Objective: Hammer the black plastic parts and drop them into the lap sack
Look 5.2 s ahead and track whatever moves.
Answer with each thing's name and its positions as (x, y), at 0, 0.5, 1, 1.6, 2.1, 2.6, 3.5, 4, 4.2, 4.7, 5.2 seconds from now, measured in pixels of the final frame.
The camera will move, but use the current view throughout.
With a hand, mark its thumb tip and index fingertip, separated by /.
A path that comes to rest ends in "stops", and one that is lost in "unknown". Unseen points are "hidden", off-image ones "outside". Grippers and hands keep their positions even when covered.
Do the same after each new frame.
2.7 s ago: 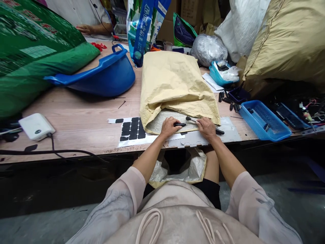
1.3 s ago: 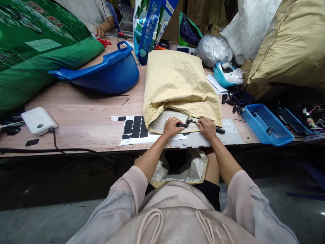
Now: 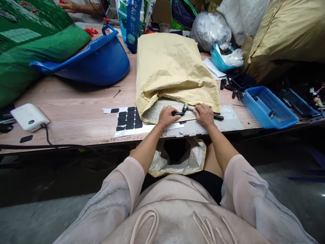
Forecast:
black plastic part: (178, 114) (177, 114) (180, 112) (180, 113) (177, 116) (174, 147) hidden hidden hidden hidden hidden
left hand: (179, 116)/(179, 114) (178, 117)/(177, 115) (180, 113)/(179, 114) (181, 115)/(180, 115) (179, 115)/(178, 116) (178, 148)/(178, 146) (154, 163)/(158, 166) (149, 166)/(154, 170) (153, 167)/(157, 172) (152, 170)/(157, 174) (169, 113)/(174, 113)
right hand: (194, 110)/(194, 110) (193, 111)/(194, 111) (195, 110)/(195, 111) (195, 112)/(196, 110) (194, 112)/(195, 110) (195, 111)/(195, 108) (197, 164)/(193, 167) (194, 166)/(191, 166) (186, 155)/(186, 151) (189, 154)/(191, 146) (200, 111)/(200, 109)

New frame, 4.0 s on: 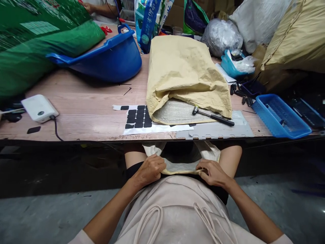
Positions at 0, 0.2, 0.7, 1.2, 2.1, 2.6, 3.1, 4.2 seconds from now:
small hammer with black grip: (213, 117) (213, 117) (213, 117) (214, 116) (211, 120) (209, 120) (210, 120) (211, 135)
left hand: (155, 168)/(159, 172) (159, 169)/(163, 174) (158, 172)/(163, 176) (179, 115)/(184, 114) (195, 97)/(190, 92) (190, 101)/(187, 98) (187, 113)/(191, 104) (188, 125)/(189, 122)
right hand: (201, 171)/(197, 171) (193, 159)/(192, 155) (196, 158)/(196, 150) (209, 115)/(209, 112) (207, 118)/(205, 119) (206, 119)/(205, 119) (206, 119)/(205, 119) (209, 132)/(206, 126)

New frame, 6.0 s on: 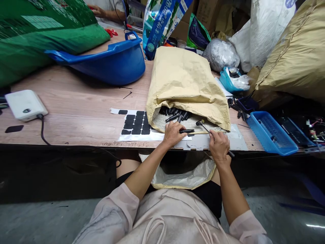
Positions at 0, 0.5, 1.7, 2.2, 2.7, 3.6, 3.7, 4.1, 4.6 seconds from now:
small hammer with black grip: (214, 138) (213, 137) (212, 136) (213, 136) (209, 142) (214, 136) stops
black plastic part: (186, 131) (192, 149) hidden hidden hidden hidden hidden hidden hidden
black plastic part: hidden hidden (180, 122) (188, 130) (188, 130) (188, 130) (188, 130) (192, 165) hidden
left hand: (185, 134)/(185, 131) (190, 152)/(191, 149) (179, 126)/(179, 124) (188, 132)/(187, 130) (189, 132)/(188, 130) (188, 132)/(187, 130) (188, 132)/(187, 130) (192, 165)/(191, 163) (186, 140)/(184, 139)
right hand: (211, 134)/(209, 131) (209, 133)/(208, 130) (209, 133)/(208, 130) (211, 133)/(209, 128) (207, 141)/(204, 135) (211, 132)/(209, 129) stops

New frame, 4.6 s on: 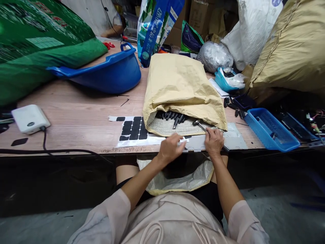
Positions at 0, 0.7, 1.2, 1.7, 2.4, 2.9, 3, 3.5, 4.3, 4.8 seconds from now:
small hammer with black grip: (210, 136) (210, 136) (204, 142) (203, 143) (211, 133) stops
black plastic part: (176, 123) (183, 131) (183, 131) (183, 130) (183, 131) (189, 143) (193, 163) hidden hidden hidden
left hand: (183, 142)/(182, 141) (182, 133)/(182, 131) (183, 133)/(183, 131) (183, 133)/(183, 131) (183, 133)/(183, 131) (190, 147)/(190, 144) (193, 165)/(193, 161) (184, 167)/(184, 165) (178, 129)/(178, 127) (183, 132)/(183, 129)
right hand: (207, 132)/(206, 128) (206, 132)/(205, 128) (203, 137)/(199, 134) (200, 139)/(196, 135) (207, 129)/(205, 127) stops

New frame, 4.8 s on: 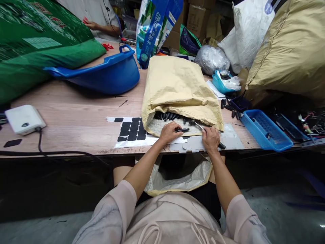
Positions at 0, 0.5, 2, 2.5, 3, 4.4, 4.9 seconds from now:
small hammer with black grip: (208, 134) (203, 141) (209, 132) (209, 132) (209, 132) (207, 137) (205, 140)
left hand: (181, 133)/(181, 130) (182, 133)/(182, 130) (182, 135)/(182, 133) (178, 170)/(181, 167) (191, 145)/(190, 146) (183, 133)/(183, 131) (184, 133)/(184, 131)
right hand: (204, 130)/(203, 129) (199, 136)/(196, 135) (204, 128)/(204, 127) (204, 128)/(203, 127) (204, 129)/(203, 127) (204, 132)/(202, 131) (201, 136)/(198, 135)

